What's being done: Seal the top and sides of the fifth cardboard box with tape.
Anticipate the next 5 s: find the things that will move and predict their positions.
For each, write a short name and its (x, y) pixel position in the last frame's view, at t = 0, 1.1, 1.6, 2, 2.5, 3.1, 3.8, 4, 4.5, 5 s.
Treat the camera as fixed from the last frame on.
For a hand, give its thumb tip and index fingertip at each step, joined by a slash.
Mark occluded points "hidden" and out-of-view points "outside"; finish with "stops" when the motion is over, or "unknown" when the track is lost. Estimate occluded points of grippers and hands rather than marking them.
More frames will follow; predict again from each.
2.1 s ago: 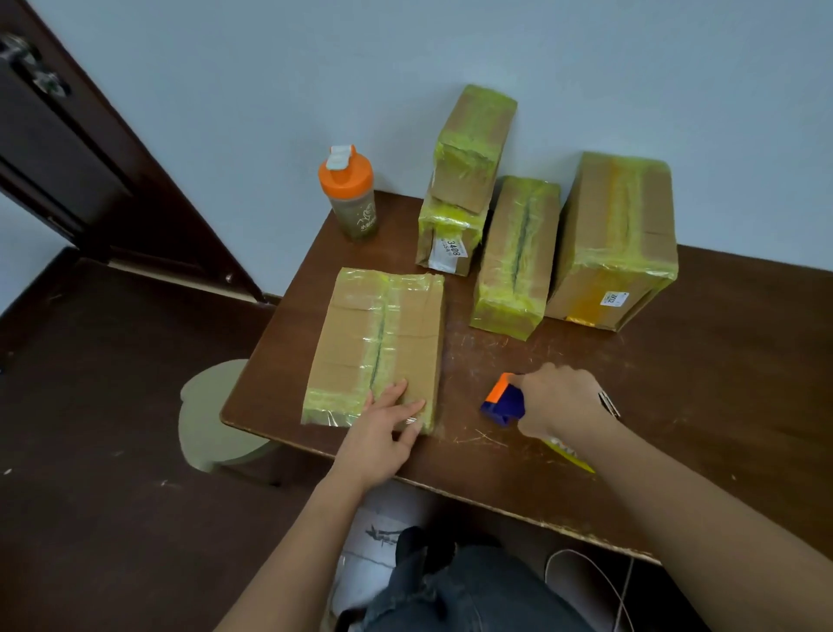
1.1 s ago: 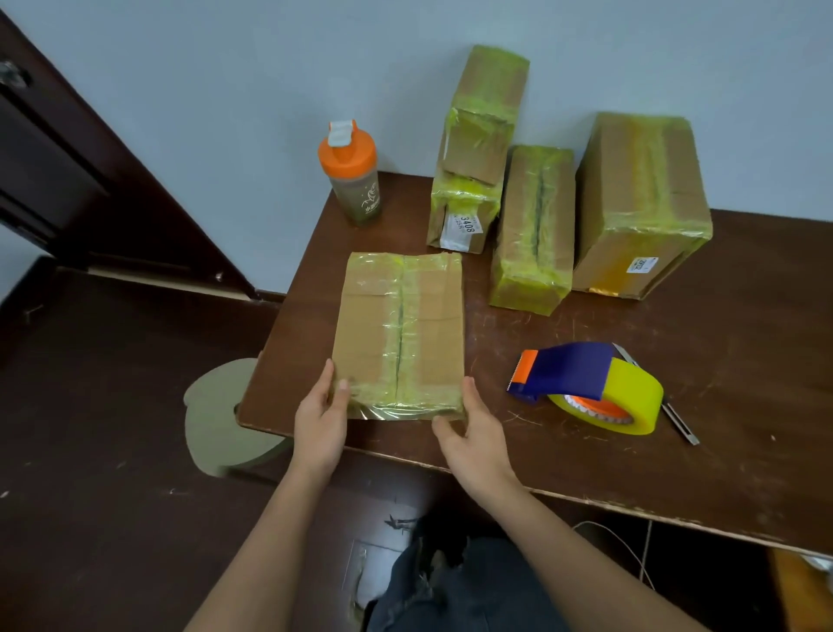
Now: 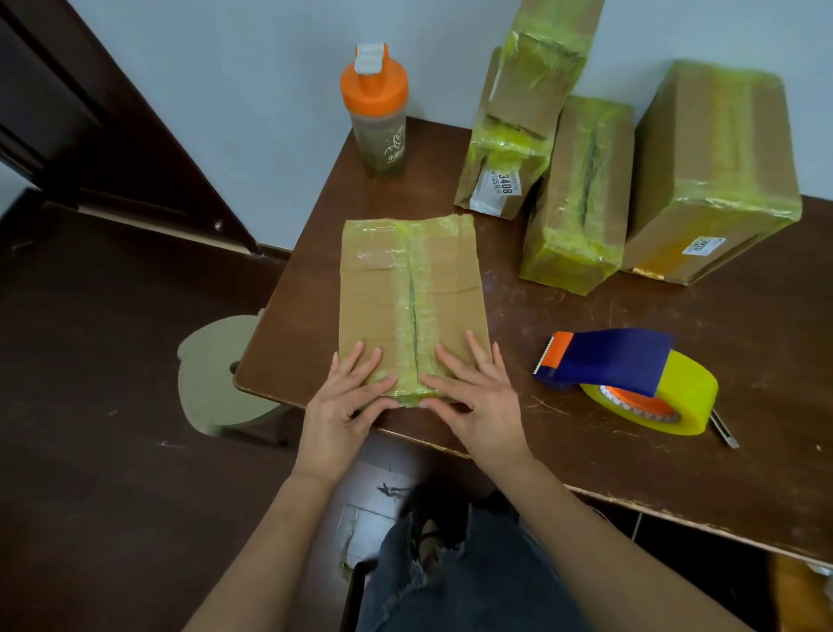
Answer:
flat cardboard box with yellow tape: (413, 308) (414, 308) (413, 309) (414, 311) (413, 309) (413, 309) (413, 308) (413, 306) (413, 309) (414, 342)
left hand: (395, 397)/(394, 369) (380, 403)/(384, 375) (352, 402)/(384, 373) (325, 412)/(384, 372) (366, 414)/(382, 372) (352, 407)/(382, 375) (383, 398)/(389, 365) (378, 395)/(394, 372) (339, 415)/(388, 373) (360, 348)/(353, 383)
right hand: (418, 398)/(420, 371) (473, 393)/(460, 379) (485, 397)/(463, 379) (505, 406)/(461, 374) (483, 400)/(465, 368) (485, 400)/(466, 376) (430, 407)/(426, 374) (440, 411)/(406, 381) (491, 409)/(428, 379) (485, 365)/(500, 328)

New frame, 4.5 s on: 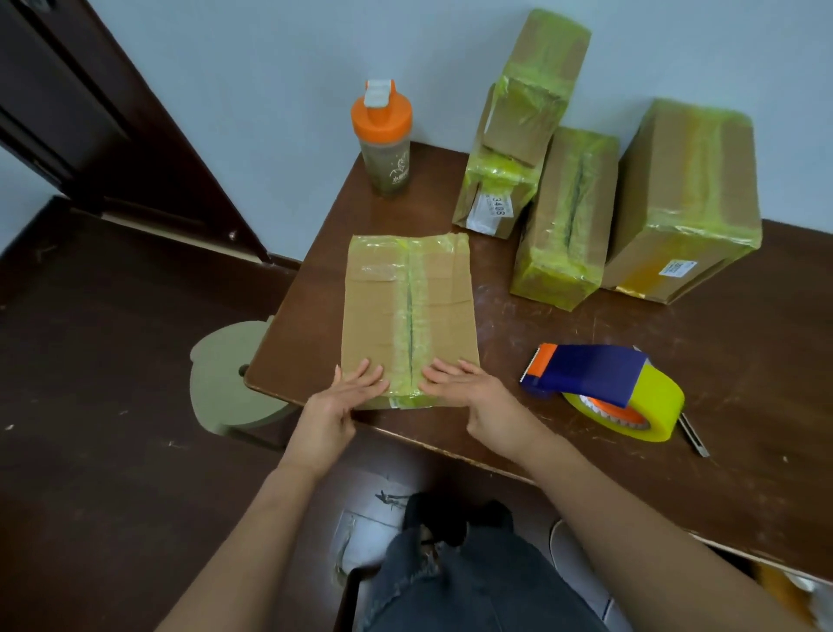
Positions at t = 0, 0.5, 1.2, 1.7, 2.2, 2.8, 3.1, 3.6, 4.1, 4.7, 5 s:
flat cardboard box with yellow tape: (410, 318) (409, 347) (408, 415) (391, 320) (421, 321) (447, 321) stops
blue and orange tape dispenser with yellow tape roll: (608, 387) (608, 387) (608, 387) (608, 387) (608, 387) (608, 387) (593, 386) (593, 388) (599, 374) (554, 357) (524, 356)
left hand: (339, 413)/(385, 375) (360, 351)/(353, 383) (354, 371)/(285, 351) (410, 367)/(378, 335) (435, 419)/(413, 343) (429, 391)/(426, 340) (470, 393)/(478, 368) (496, 386)/(497, 390) (510, 344)/(509, 365) (493, 331)/(508, 341) (457, 325)/(477, 343)
right hand: (478, 412)/(421, 382) (473, 371)/(489, 338) (478, 356)/(494, 380) (508, 357)/(463, 307) (494, 384)/(467, 372) (498, 392)/(479, 386) (545, 375)/(544, 331) (592, 393)/(568, 347) (621, 364)/(582, 318) (597, 362)/(547, 302) (556, 373)/(515, 307)

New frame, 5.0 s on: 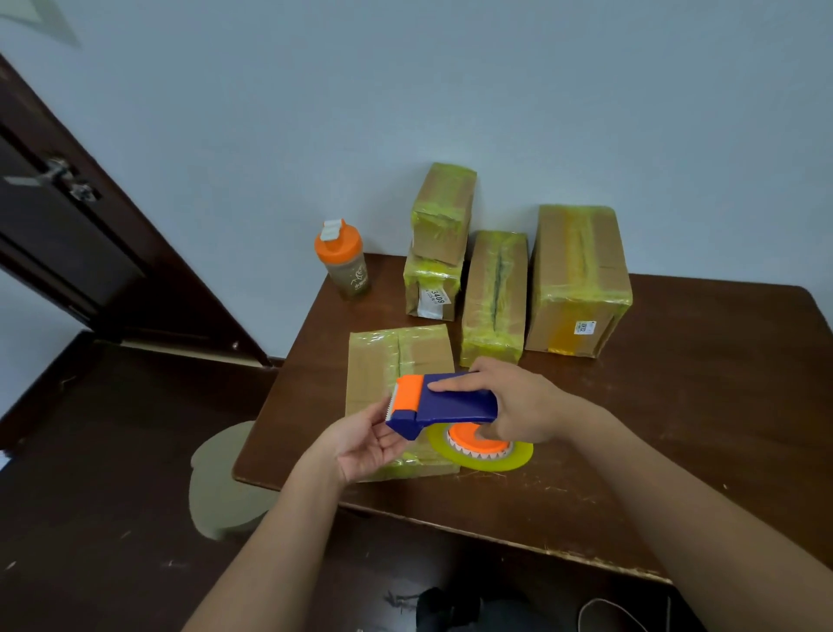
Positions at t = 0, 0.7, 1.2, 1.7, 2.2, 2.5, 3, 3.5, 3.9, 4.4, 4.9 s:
blue and orange tape dispenser with yellow tape roll: (459, 418) (458, 428) (447, 442) (439, 444) (435, 448) (437, 448) (432, 451) (434, 449) (437, 443) (475, 438) (480, 448)
left hand: (394, 398)/(413, 411) (316, 411)/(327, 413) (322, 460)/(329, 472) (315, 455)/(325, 469) (319, 458)/(329, 472) (327, 458)/(335, 474) (337, 453)/(343, 471) (350, 449)/(346, 443) (351, 434)/(346, 443) (350, 436)/(351, 451) (376, 457)/(375, 435)
right hand: (471, 427)/(428, 377) (475, 440)/(426, 388) (463, 444)/(404, 417) (457, 449)/(399, 418) (453, 452)/(396, 422) (455, 454)/(397, 424) (450, 453)/(394, 427) (449, 452)/(394, 425) (455, 443)/(399, 417) (494, 446)/(439, 414) (499, 456)/(446, 421)

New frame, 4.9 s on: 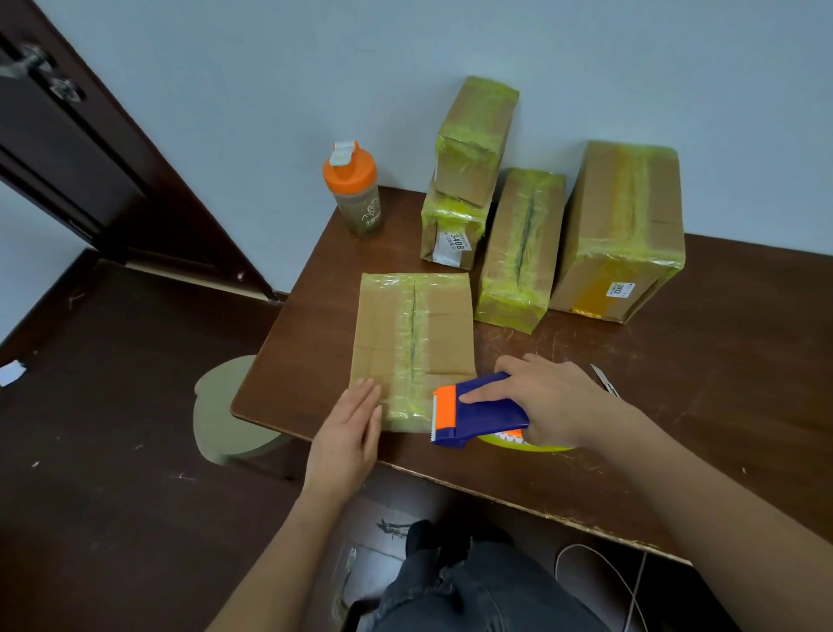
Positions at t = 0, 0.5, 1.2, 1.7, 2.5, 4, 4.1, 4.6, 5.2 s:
flat cardboard box with yellow tape: (413, 348) (411, 347) (401, 342) (391, 336) (394, 338) (378, 323) (377, 323) (359, 323) (367, 349)
blue and orange tape dispenser with yellow tape roll: (492, 413) (497, 411) (471, 412) (461, 414) (492, 419) (490, 419) (490, 416) (530, 434) (547, 407)
left hand: (379, 411)/(379, 387) (385, 425)/(384, 386) (375, 415)/(378, 389) (388, 415)/(389, 375) (411, 425)/(409, 380) (385, 403)/(397, 372) (386, 403)/(397, 372) (382, 399)/(394, 369) (431, 406)/(432, 371)
right hand: (510, 423)/(456, 381) (516, 415)/(462, 378) (489, 419)/(439, 379) (475, 441)/(433, 381) (506, 434)/(465, 384) (501, 437)/(461, 381) (496, 428)/(455, 382) (497, 407)/(491, 404) (534, 398)/(524, 363)

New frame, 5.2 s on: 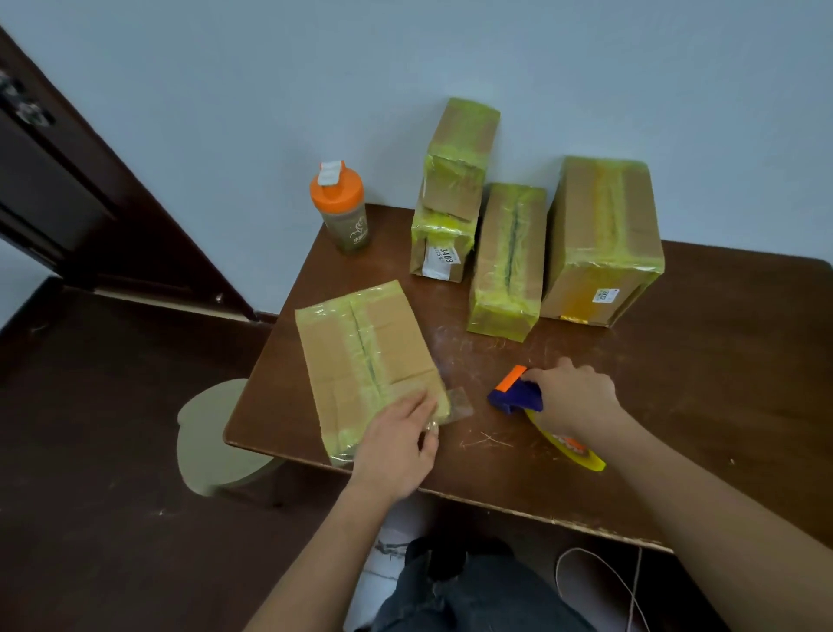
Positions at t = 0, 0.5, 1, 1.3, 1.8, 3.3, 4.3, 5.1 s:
blue and orange tape dispenser with yellow tape roll: (544, 413) (552, 407) (563, 408) stops
left hand: (434, 419)/(433, 384) (341, 389)/(330, 367) (328, 413)/(332, 409) (323, 416)/(327, 403) (324, 415)/(321, 400) (357, 443)/(358, 426) (370, 443)/(372, 423) (378, 448)/(381, 424)
right hand: (535, 405)/(522, 370) (498, 390)/(496, 346) (460, 381)/(456, 396) (453, 393)/(446, 402) (439, 405)/(438, 409) (425, 423)/(433, 390) (396, 434)/(398, 418) (386, 442)/(402, 431)

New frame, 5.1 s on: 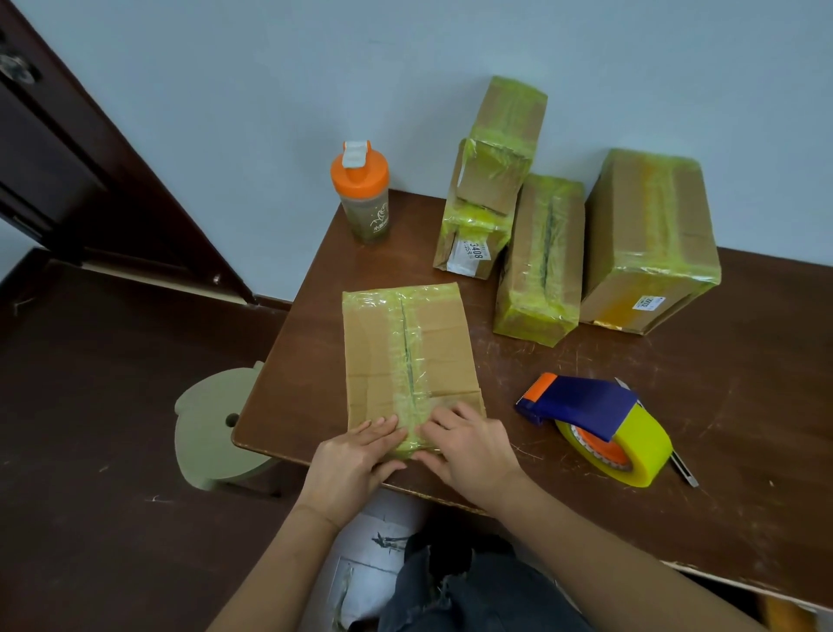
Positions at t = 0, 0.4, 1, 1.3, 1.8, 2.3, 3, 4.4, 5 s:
left hand: (405, 460)/(406, 432) (399, 453)/(406, 431) (407, 464)/(403, 434) (406, 460)/(404, 431) (394, 447)/(389, 430) (363, 462)/(384, 430) (330, 462)/(379, 421) (362, 470)/(386, 434) (358, 469)/(386, 443)
right hand: (414, 454)/(430, 442) (411, 458)/(429, 445) (419, 468)/(424, 438) (426, 453)/(430, 440) (453, 448)/(436, 427) (484, 444)/(451, 421) (495, 447)/(464, 417) (492, 442)/(470, 414) (493, 468)/(453, 437)

